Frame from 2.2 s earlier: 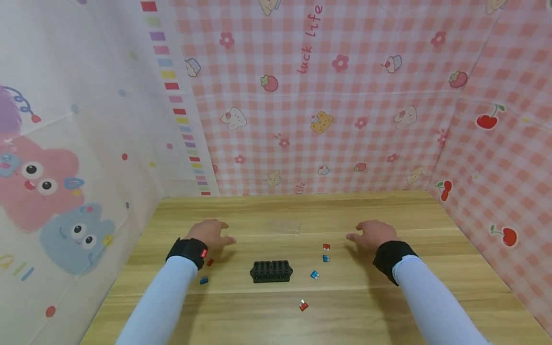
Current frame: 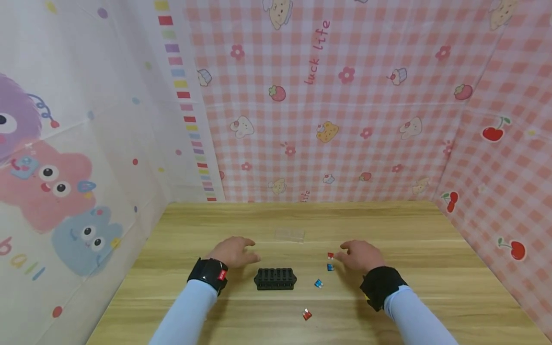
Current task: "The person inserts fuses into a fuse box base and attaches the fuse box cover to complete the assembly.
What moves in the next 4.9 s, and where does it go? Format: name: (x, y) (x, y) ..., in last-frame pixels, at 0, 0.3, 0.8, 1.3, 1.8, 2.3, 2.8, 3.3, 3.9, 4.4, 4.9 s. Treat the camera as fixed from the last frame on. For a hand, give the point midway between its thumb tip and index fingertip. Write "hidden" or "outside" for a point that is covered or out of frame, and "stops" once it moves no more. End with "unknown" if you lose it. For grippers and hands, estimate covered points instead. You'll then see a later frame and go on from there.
left hand: (257, 248) (261, 248) (270, 253) (276, 259) (276, 263) (275, 269) stops
right hand: (334, 250) (332, 249) (328, 254) (320, 259) (314, 269) (314, 276) (313, 279) (314, 280) (313, 281) (314, 278) (316, 275)

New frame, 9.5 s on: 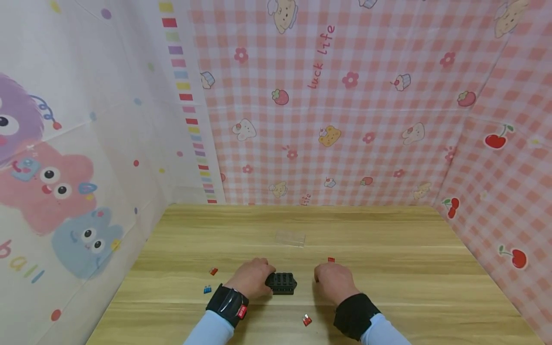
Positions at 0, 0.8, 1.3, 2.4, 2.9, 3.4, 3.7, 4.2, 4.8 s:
black fuse box base: (276, 284) (278, 283) (283, 284) (291, 285) stops
left hand: (272, 279) (273, 278) (278, 280) (286, 280) stops
right hand: (316, 276) (313, 274) (309, 275) (307, 270) (305, 269) stops

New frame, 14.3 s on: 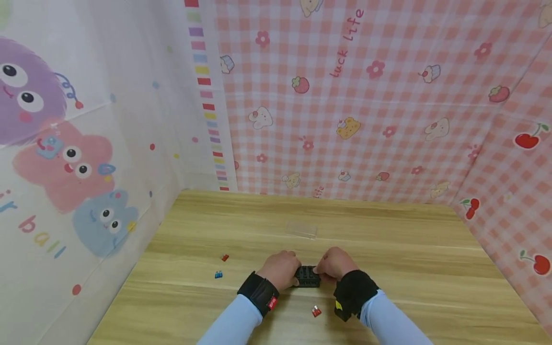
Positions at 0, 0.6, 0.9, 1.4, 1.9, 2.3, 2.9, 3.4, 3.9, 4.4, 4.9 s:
right hand: (314, 267) (318, 257) (326, 251) (341, 247) (339, 256) (337, 263) stops

